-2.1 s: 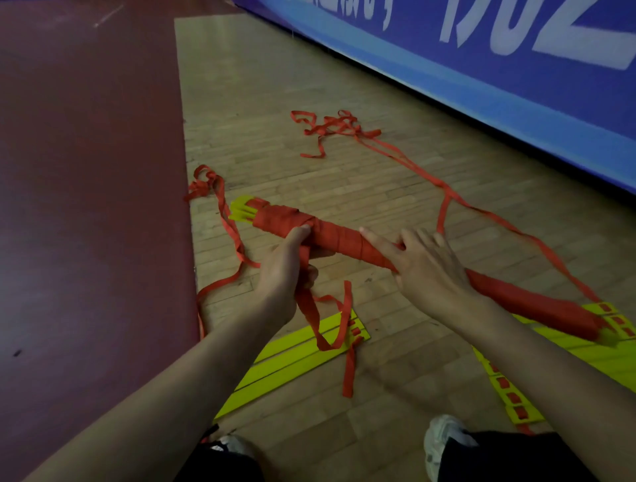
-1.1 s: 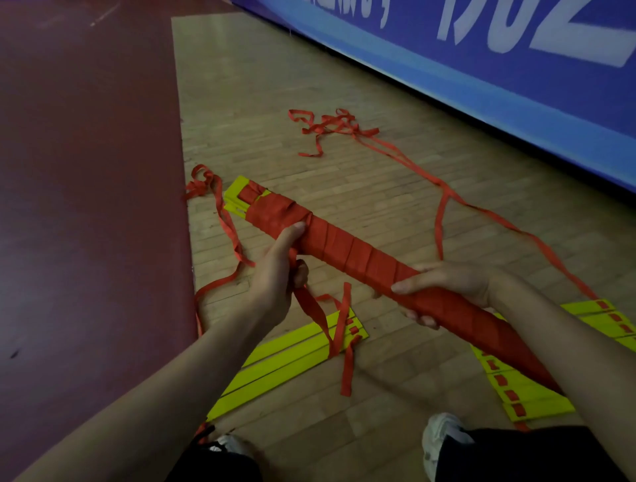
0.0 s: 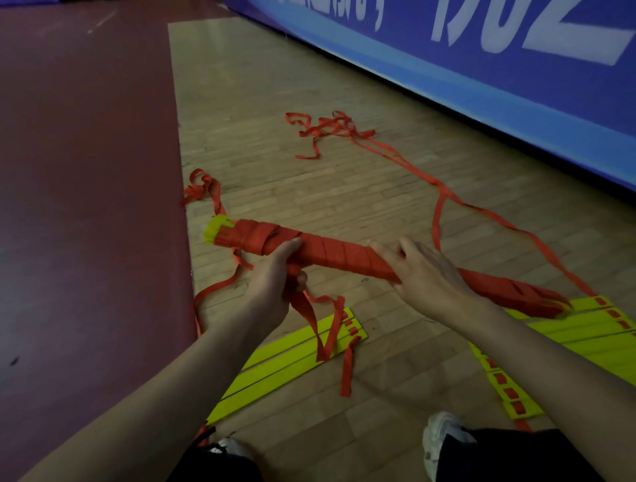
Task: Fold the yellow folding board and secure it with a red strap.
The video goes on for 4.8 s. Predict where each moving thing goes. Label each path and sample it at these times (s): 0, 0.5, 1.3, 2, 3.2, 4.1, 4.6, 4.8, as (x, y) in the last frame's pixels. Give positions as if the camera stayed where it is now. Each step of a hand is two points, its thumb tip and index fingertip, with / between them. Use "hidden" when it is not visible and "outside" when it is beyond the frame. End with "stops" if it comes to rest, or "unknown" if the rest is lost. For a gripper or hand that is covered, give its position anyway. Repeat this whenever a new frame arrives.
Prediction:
yellow slat bundle wrapped in red strap: (378, 263) (378, 270) (384, 265) (365, 259) (378, 272) (372, 270) (370, 271) (367, 265)
left hand: (304, 237)/(302, 249) (313, 227)/(312, 257) (328, 262)/(335, 264) (310, 229)/(309, 248) (319, 260)/(320, 265) (327, 238)/(333, 259) (334, 274)/(337, 278) (327, 257)/(334, 263)
right hand: (386, 274)/(369, 232) (388, 307)/(381, 306) (378, 276)/(377, 255) (371, 294)/(374, 283) (389, 274)/(370, 249) (376, 299)/(388, 296) (373, 288)/(374, 268) (375, 269)/(364, 248)

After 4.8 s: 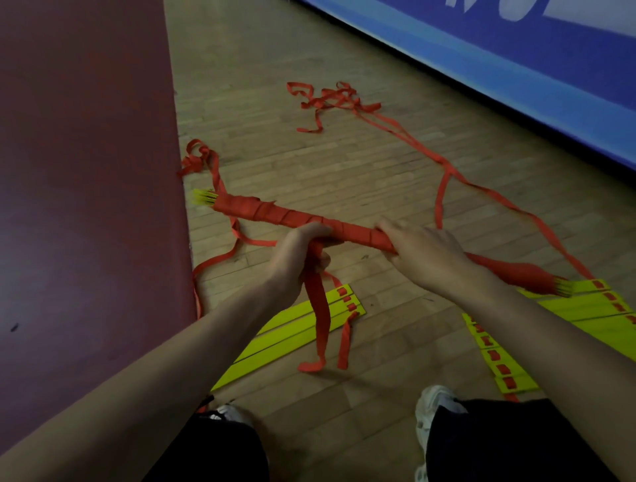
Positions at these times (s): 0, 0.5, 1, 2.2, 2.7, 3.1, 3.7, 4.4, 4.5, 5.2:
yellow slat bundle wrapped in red strap: (373, 238) (360, 234) (371, 220) (348, 228) (362, 223) (349, 220) (336, 227) (349, 222) (347, 224) (338, 228)
left hand: (331, 229)/(338, 236) (335, 222)/(326, 227) (346, 219)/(348, 226) (331, 220)/(334, 225) (343, 212)/(346, 231) (339, 233)/(349, 238) (330, 222)/(324, 229) (345, 223)/(350, 245) (345, 233)/(350, 249) (330, 220)/(324, 235)
right hand: (380, 243)/(370, 221) (369, 276)/(362, 243) (384, 258)/(389, 262) (363, 264)/(370, 240) (381, 259)/(387, 257) (372, 249)/(375, 230) (353, 272)/(359, 237) (374, 264)/(384, 265) (371, 262)/(387, 262) (376, 257)/(377, 223)

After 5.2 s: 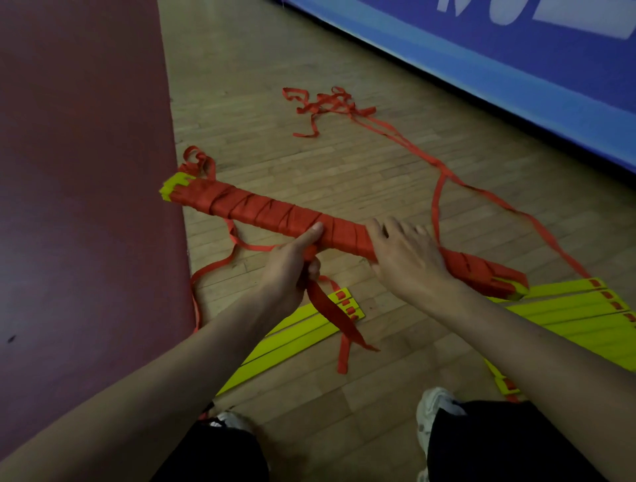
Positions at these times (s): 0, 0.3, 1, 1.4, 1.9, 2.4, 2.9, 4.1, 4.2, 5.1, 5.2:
yellow slat bundle wrapped in red strap: (333, 233) (317, 217) (347, 218) (324, 223) (302, 211) (318, 211) (322, 222) (304, 206) (309, 205) (302, 217) (296, 215)
left hand: (325, 225)/(319, 240) (328, 225)/(322, 233) (340, 233)/(348, 244) (336, 214)/(338, 240) (321, 226)/(317, 233) (330, 226)/(328, 240) (328, 243)/(340, 253) (340, 222)/(335, 242) (342, 222)/(344, 245) (328, 212)/(337, 240) (323, 212)/(327, 239)
right hand: (372, 261)/(372, 227) (353, 262)/(368, 233) (370, 252)/(374, 253) (358, 247)/(365, 222) (342, 264)/(355, 220) (368, 253)/(374, 265) (360, 249)/(371, 253) (365, 263)/(372, 265) (367, 259)/(373, 261) (355, 245)/(362, 218) (367, 261)/(367, 228)

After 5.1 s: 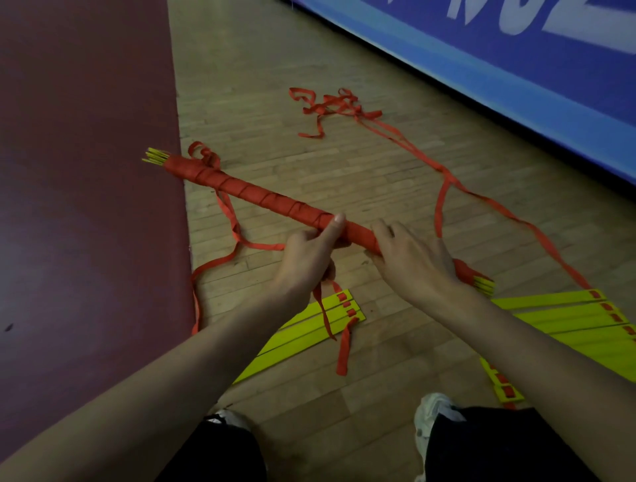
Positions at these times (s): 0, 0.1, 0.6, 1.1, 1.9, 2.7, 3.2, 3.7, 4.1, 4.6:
yellow slat bundle wrapped in red strap: (313, 217) (308, 215) (308, 208) (335, 209) (296, 203) (317, 187) (336, 191) (325, 199) (311, 214) (297, 222)
left hand: (341, 213)/(348, 241) (336, 213)/(339, 240) (340, 225)/(338, 232) (345, 222)/(349, 239) (338, 208)/(335, 237) (347, 220)/(344, 227) (351, 237)/(360, 240) (339, 230)/(339, 230) (329, 240)/(343, 241) (324, 241)/(322, 245)
right hand: (365, 247)/(373, 220) (376, 263)/(377, 231) (369, 235)/(380, 204) (380, 261)/(382, 259) (380, 263)/(379, 226) (387, 253)/(378, 267) (388, 243)/(385, 254) (362, 246)/(369, 252) (352, 261)/(355, 236) (336, 284)/(337, 239)

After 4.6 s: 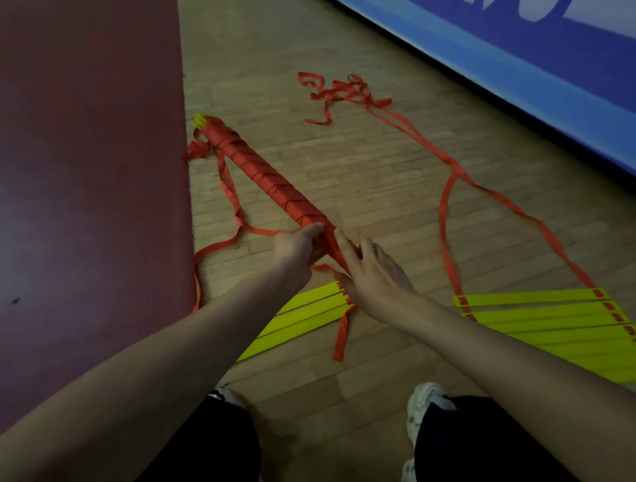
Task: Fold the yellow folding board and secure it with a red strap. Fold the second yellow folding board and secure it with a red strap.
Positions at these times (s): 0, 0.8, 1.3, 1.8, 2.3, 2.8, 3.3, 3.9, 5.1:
yellow slat bundle wrapped in red strap: (296, 204) (247, 238) (241, 270) (260, 273) (222, 286) (212, 287) (234, 280) stops
yellow folding slats with red strap: (278, 326) (278, 326) (285, 309) (349, 279) (347, 280) (347, 280) (348, 277) (352, 276) (316, 299)
left hand: (324, 225)/(321, 229) (253, 269)/(257, 265) (246, 301)/(250, 296) (265, 303)/(269, 299) (224, 315)/(229, 310) (208, 311)/(206, 305) (339, 297)/(337, 292) (334, 296)/(333, 300) (317, 291)/(322, 295)
right hand: (334, 269)/(337, 224) (292, 314)/(285, 288) (279, 331)/(268, 310) (332, 288)/(339, 272) (232, 322)/(235, 309) (236, 313)/(233, 310) (369, 307)/(375, 292) (372, 303)/(373, 307) (317, 312)/(319, 316)

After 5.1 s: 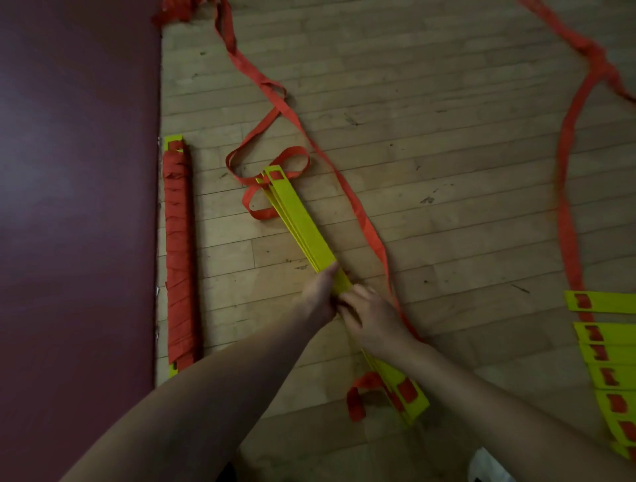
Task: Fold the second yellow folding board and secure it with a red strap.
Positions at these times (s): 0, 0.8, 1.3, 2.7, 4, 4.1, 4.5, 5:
yellow folding slats with red strap: (338, 283) (315, 244) (330, 278) (341, 309) (324, 326) (325, 325) (328, 328) (327, 320)
left hand: (340, 261)/(348, 269) (323, 236)/(326, 229) (336, 257)/(345, 270) (348, 259)/(363, 275) (357, 251)/(362, 254) (360, 245)/(359, 252) (375, 243)/(368, 266) (367, 243)/(359, 231)
right hand: (337, 305)/(340, 307) (394, 307)/(400, 307) (378, 226)/(379, 226) (367, 200)/(367, 183) (373, 196)/(376, 234) (368, 203)/(382, 233) (347, 197)/(343, 209) (368, 197)/(357, 220)

